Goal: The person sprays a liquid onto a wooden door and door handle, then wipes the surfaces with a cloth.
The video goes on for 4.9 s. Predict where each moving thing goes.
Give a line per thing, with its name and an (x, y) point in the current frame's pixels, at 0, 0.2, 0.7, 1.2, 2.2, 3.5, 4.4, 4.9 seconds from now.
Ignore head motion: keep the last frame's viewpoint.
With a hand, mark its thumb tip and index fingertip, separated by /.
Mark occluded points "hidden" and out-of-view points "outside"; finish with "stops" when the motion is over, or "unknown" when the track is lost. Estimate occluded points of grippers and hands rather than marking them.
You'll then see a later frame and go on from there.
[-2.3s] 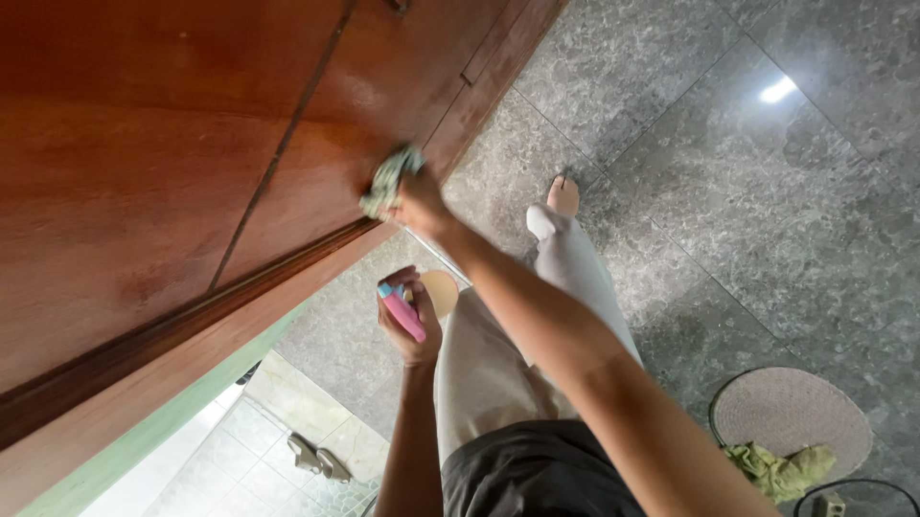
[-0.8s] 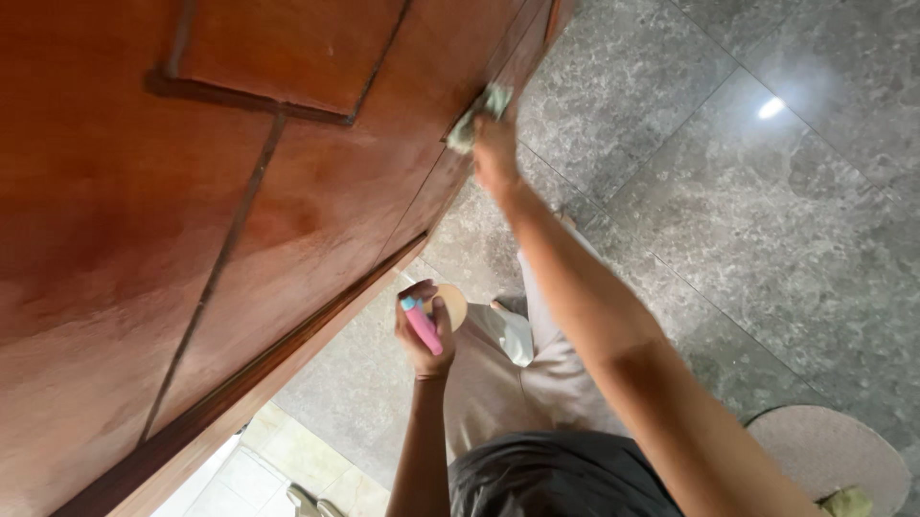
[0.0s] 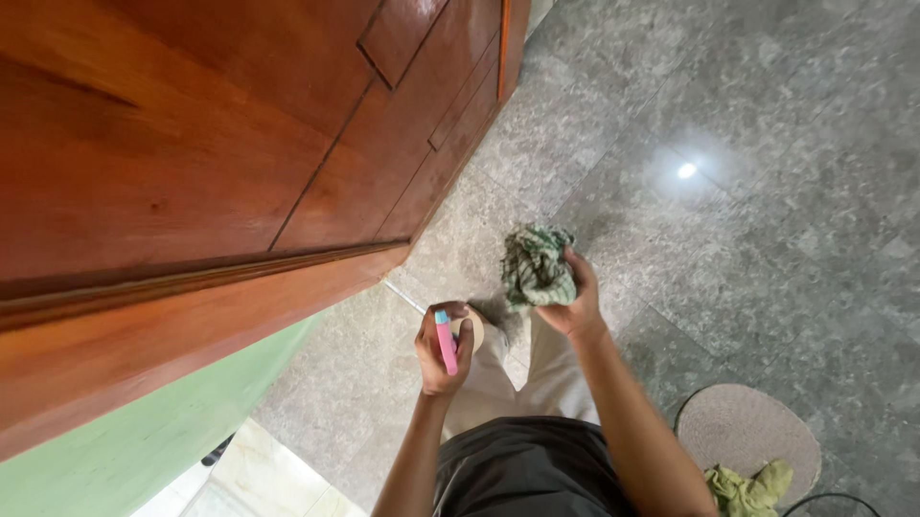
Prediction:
spray bottle with pink and blue trigger head: (451, 339) (486, 366) (853, 374) outside outside outside outside outside
green and white checked cloth: (536, 266) (573, 283) (919, 313) outside outside outside outside hidden
left hand: (465, 319)/(460, 309) (504, 342)/(499, 333) (902, 361)/(894, 350) outside outside outside outside outside
right hand: (565, 250)/(531, 241) (587, 285)/(559, 261) outside/(890, 289) outside outside outside outside outside

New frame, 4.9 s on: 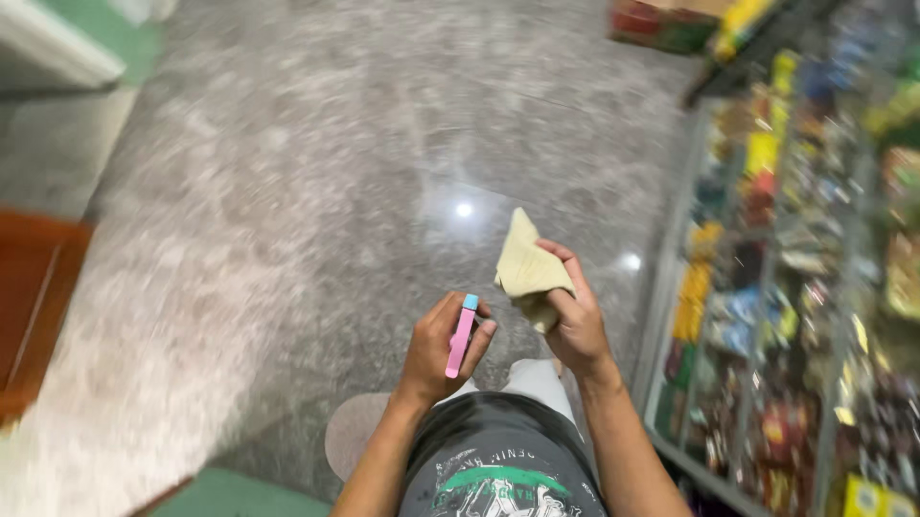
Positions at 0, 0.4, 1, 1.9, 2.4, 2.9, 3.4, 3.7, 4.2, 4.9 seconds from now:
spray bottle with pink and blue trigger head: (461, 337) (181, 374) outside outside outside outside outside outside outside outside
pale yellow chamois cloth: (529, 270) (253, 296) outside outside outside outside outside outside outside outside
left hand: (493, 326)/(483, 314) (193, 349)/(189, 345) outside outside outside outside outside outside outside outside
right hand: (542, 292)/(542, 247) (280, 259)/(282, 287) outside outside outside outside outside outside outside outside

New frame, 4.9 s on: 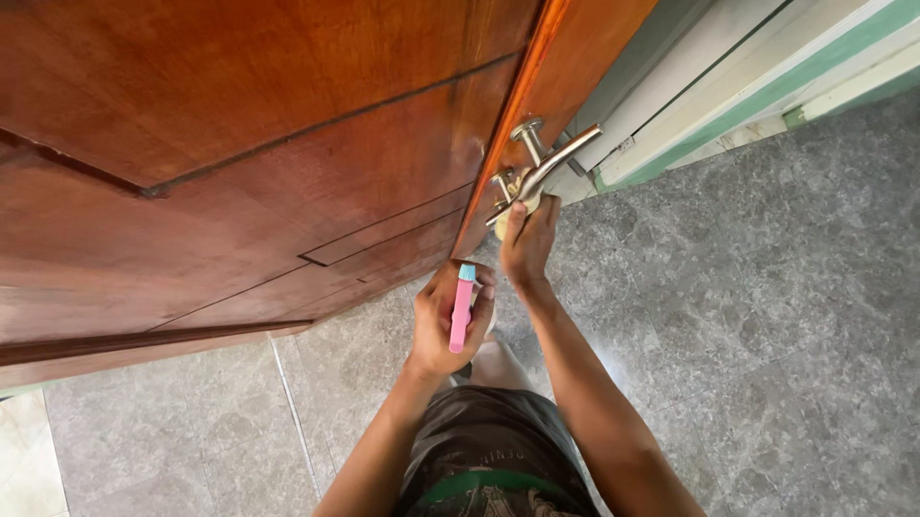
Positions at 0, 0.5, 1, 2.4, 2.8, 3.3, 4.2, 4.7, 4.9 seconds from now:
spray bottle with pink and blue trigger head: (464, 309) (425, 303) (466, 272) (434, 291) (449, 283) (460, 274) (417, 303) (443, 304) (459, 312)
pale yellow chamois cloth: (516, 204) (567, 161) (540, 173) (514, 236) (514, 208) (531, 206) (570, 143) (540, 231) (481, 227)
left hand: (487, 288)/(486, 279) (447, 280)/(449, 272) (490, 255)/(487, 245) (453, 273)/(454, 263) (467, 266)/(466, 260) (478, 255)/(477, 247) (435, 280)/(433, 272) (459, 284)/(458, 278) (473, 290)/(474, 284)
right hand: (521, 201)/(530, 183) (617, 166)/(612, 124) (527, 184)/(566, 166) (545, 216)/(511, 217) (519, 183)/(511, 186) (546, 174)/(534, 181) (528, 158)/(542, 137) (535, 224)/(542, 214) (503, 202)/(502, 199)

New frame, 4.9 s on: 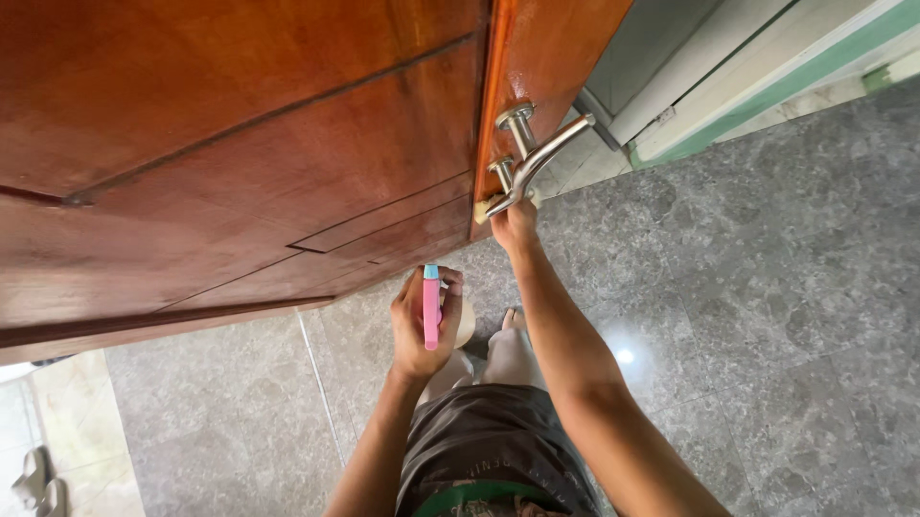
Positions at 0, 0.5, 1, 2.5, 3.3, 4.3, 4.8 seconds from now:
spray bottle with pink and blue trigger head: (437, 309) (470, 294) (480, 290) (414, 311) (259, 369) (283, 320) (273, 321)
pale yellow chamois cloth: (490, 208) (526, 196) (513, 204) (492, 254) (404, 252) (371, 248) (370, 237)
left hand: (453, 286)/(454, 279) (480, 272)/(481, 264) (487, 273)/(491, 261) (423, 294)/(417, 295) (280, 355)/(279, 346) (303, 308)/(303, 302) (292, 307)/(293, 301)
right hand: (514, 181)/(513, 178) (537, 190)/(531, 183) (520, 174)/(511, 174) (511, 229)/(498, 228) (409, 240)/(414, 235) (370, 240)/(378, 244) (369, 235)/(381, 237)

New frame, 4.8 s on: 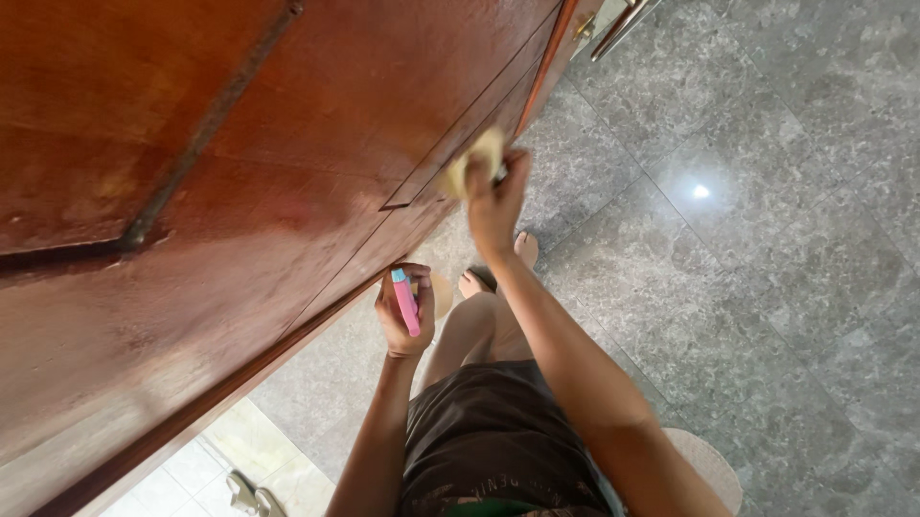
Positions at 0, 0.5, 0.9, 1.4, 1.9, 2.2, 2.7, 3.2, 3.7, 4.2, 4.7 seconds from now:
spray bottle with pink and blue trigger head: (413, 300) (423, 293) (436, 278) (435, 288) (445, 285) (436, 285) (416, 306) (395, 323) (409, 336) (338, 411) (333, 437)
pale yellow chamois cloth: (474, 161) (522, 115) (496, 144) (540, 96) (543, 111) (460, 178) (455, 181) (415, 221) (455, 245) (352, 292) (332, 318)
left hand: (423, 278)/(422, 271) (435, 267)/(433, 261) (446, 255)/(445, 248) (446, 262)/(447, 256) (456, 262)/(455, 255) (448, 263)/(448, 257) (425, 278)/(425, 274) (406, 303)/(405, 296) (417, 316)/(414, 311) (352, 394)/(348, 383) (351, 419)/(347, 409)
right hand: (475, 159)/(485, 156) (526, 110)/(533, 109) (500, 131)/(506, 124) (541, 92)/(548, 81) (549, 98)/(553, 97) (464, 167)/(491, 151) (455, 178)/(464, 173) (422, 213)/(435, 204) (466, 226)/(470, 227) (351, 279)/(360, 283) (344, 301)/(353, 299)

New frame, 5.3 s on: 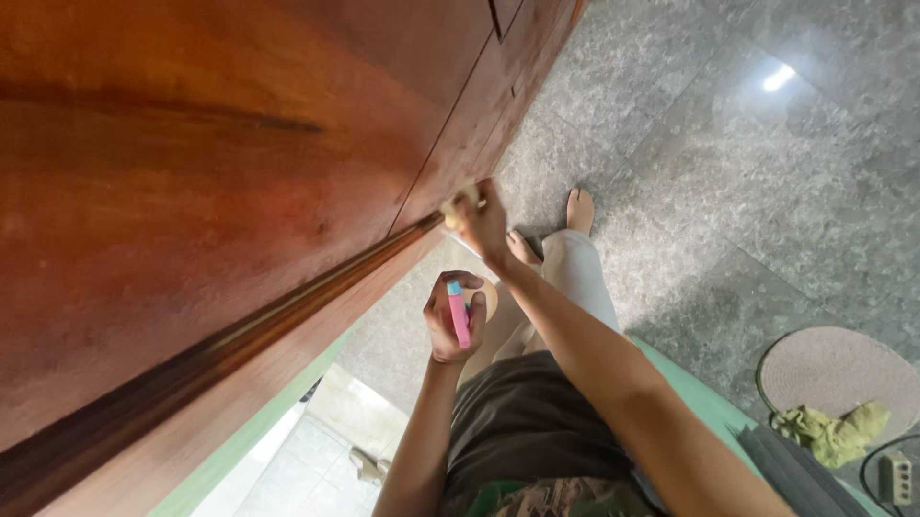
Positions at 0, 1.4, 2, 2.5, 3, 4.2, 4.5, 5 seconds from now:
spray bottle with pink and blue trigger head: (463, 312) (455, 295) (466, 277) (465, 266) (456, 279) (457, 293) (493, 244) (536, 141)
pale yellow chamois cloth: (460, 207) (461, 195) (500, 129) (456, 193) (473, 175) (459, 176) (502, 121) (544, 59)
left hand: (478, 289)/(471, 280) (470, 278)/(467, 273) (482, 259)/(479, 254) (482, 244)/(478, 238) (472, 258)/(468, 253) (481, 276)/(475, 270) (514, 227)/(508, 222) (557, 119)/(546, 121)
right hand: (463, 188)/(468, 188) (457, 198)/(465, 191) (499, 117)/(505, 115) (468, 168)/(474, 167) (486, 155)/(494, 146) (460, 165)/(467, 164) (504, 116)/(509, 116) (543, 48)/(548, 42)

